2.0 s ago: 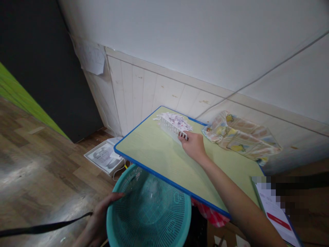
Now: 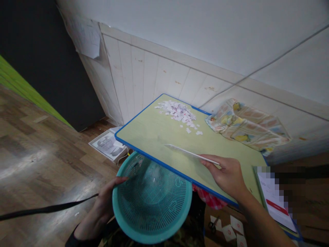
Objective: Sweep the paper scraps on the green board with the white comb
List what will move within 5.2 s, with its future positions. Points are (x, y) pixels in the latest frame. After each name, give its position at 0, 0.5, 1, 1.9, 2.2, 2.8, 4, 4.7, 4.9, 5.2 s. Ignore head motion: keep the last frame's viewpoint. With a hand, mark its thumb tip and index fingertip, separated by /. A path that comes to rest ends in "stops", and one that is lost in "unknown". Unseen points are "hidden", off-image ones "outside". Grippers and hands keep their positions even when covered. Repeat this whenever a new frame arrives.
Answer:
white slotted plastic comb: (192, 155) (187, 162) (195, 171) (188, 166) (187, 167) (189, 153) (190, 149) (192, 158) (190, 160) (190, 157)
right hand: (205, 160)/(197, 159) (200, 165)/(191, 164) (210, 175)/(201, 175) (201, 171)/(194, 170) (201, 172)/(193, 172) (200, 158)/(194, 157) (202, 152)/(196, 152) (204, 161)/(199, 161) (203, 165)/(198, 165) (202, 162)/(196, 162)

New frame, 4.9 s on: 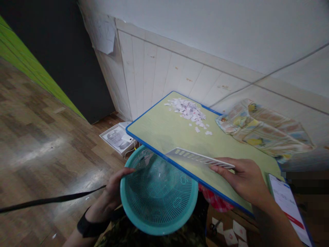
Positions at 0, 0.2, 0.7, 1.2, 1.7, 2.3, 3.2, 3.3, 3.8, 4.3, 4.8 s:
white slotted plastic comb: (200, 159) (200, 156) (198, 162) (196, 156) (195, 159) (190, 108) (191, 120) (192, 120) (199, 120) (194, 122) (197, 129)
pile of white paper scraps: (187, 110) (187, 110) (187, 110) (187, 110) (187, 110) (186, 104) (191, 104) (192, 104) (198, 107) (195, 108) (197, 112)
left hand: (137, 172)/(138, 172) (137, 171)/(138, 172) (135, 171)/(135, 171) (135, 171)/(138, 171) (136, 171)/(135, 171) (137, 170)/(135, 170) (138, 170)/(142, 164) (139, 170)/(143, 163) (146, 173)/(145, 173) (144, 171)/(146, 172) (141, 170)/(144, 171)
right hand: (214, 165)/(208, 165) (212, 162)/(206, 161) (211, 166)/(206, 166) (209, 161)/(204, 161) (208, 163)/(203, 162) (197, 116)/(194, 115) (202, 122)/(203, 124) (203, 123)/(204, 125) (208, 125)/(209, 126) (204, 127)/(202, 125) (208, 133)/(204, 128)

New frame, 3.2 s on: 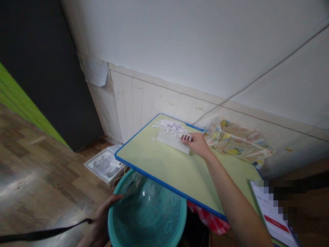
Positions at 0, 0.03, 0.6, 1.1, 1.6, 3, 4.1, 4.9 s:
white slotted plastic comb: (174, 139) (176, 140) (181, 139) (177, 141) (180, 147) (176, 141) (187, 153) (193, 179)
teal plastic colander basket: (148, 211) (148, 212) (155, 217) (155, 218) (153, 214) stops
pile of white paper scraps: (172, 127) (173, 127) (177, 128) (176, 129) (178, 131) (174, 128) (174, 131) (174, 131)
left hand: (127, 197)/(131, 189) (128, 197)/(132, 188) (135, 199)/(134, 199) (133, 197)/(134, 197) (130, 196)/(133, 197) stops
right hand: (184, 140)/(185, 142) (184, 141)/(186, 142) (189, 142)/(190, 143) (186, 145)/(185, 143) (190, 149)/(187, 145) (184, 144)/(183, 142) (196, 158)/(194, 156) (205, 186)/(199, 183)

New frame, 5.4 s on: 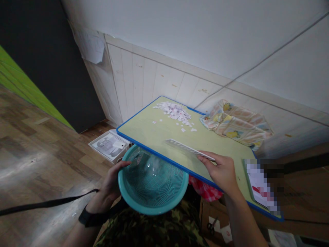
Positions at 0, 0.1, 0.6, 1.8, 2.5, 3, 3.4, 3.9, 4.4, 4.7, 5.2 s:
white slotted plastic comb: (190, 150) (187, 149) (187, 157) (180, 134) (179, 151) (174, 130) (181, 137) (183, 148) (183, 147) (183, 145) (182, 148)
teal plastic colander basket: (153, 178) (153, 178) (153, 177) (151, 176) stops
right hand: (201, 157)/(196, 155) (199, 155)/(194, 153) (200, 161)/(193, 159) (189, 140)/(187, 137) (190, 155)/(186, 153) (183, 137)/(180, 135) (189, 143)/(187, 141) (193, 153)/(190, 151) (193, 154)/(190, 151) (193, 151)/(190, 149) (192, 154)/(190, 151)

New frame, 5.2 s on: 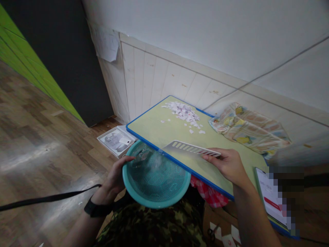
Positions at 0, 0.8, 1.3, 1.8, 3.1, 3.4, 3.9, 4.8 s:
white slotted plastic comb: (192, 150) (191, 144) (180, 121) (186, 127) (197, 129) (210, 129) (184, 112) (188, 116)
pile of white paper scraps: (184, 113) (184, 113) (184, 113) (184, 113) (184, 113) (184, 113) (179, 103) (177, 104)
left hand: (137, 159)/(137, 160) (137, 159)/(137, 159) (137, 160)/(137, 159) (137, 159)/(139, 158) (137, 160)/(136, 159) (137, 160)/(138, 159) (135, 159)/(140, 153) (134, 159)/(140, 153)
right hand: (203, 156)/(200, 154) (201, 150)/(198, 146) (190, 126)/(188, 126) (195, 131)/(193, 130) (207, 136)/(204, 138) (215, 134)/(214, 137) (190, 116)/(189, 118) (197, 117)/(197, 119)

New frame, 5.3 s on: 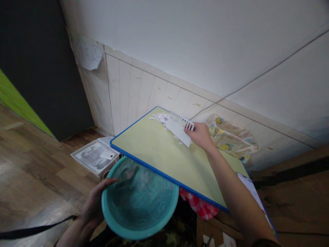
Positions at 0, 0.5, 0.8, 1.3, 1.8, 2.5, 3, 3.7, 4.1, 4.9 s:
white slotted plastic comb: (180, 128) (184, 131) (172, 126) (170, 127) (170, 124) (164, 126) (162, 128) (165, 147) (184, 163) (191, 173)
teal plastic colander basket: (140, 196) (140, 195) (140, 196) (141, 196) (141, 196) (141, 196) (140, 196) (140, 198) (147, 201) (150, 200)
pile of white paper scraps: (166, 120) (167, 120) (166, 119) (166, 120) (166, 119) (167, 120) (167, 121) (171, 125) stops
left hand: (122, 181)/(127, 172) (121, 182)/(123, 177) (121, 182)/(124, 176) (120, 181)/(121, 181) (119, 182)/(120, 181) (120, 183)/(119, 181) (120, 182)/(120, 181) (121, 184)/(122, 182) (128, 186)/(130, 183) (130, 186)/(130, 185)
right hand: (188, 130)/(187, 132) (192, 134)/(192, 137) (178, 129)/(177, 131) (176, 129)/(176, 132) (175, 128)/(175, 132) (171, 128)/(171, 131) (171, 134)/(168, 133) (176, 149)/(170, 147) (198, 167)/(190, 163) (202, 177)/(195, 174)

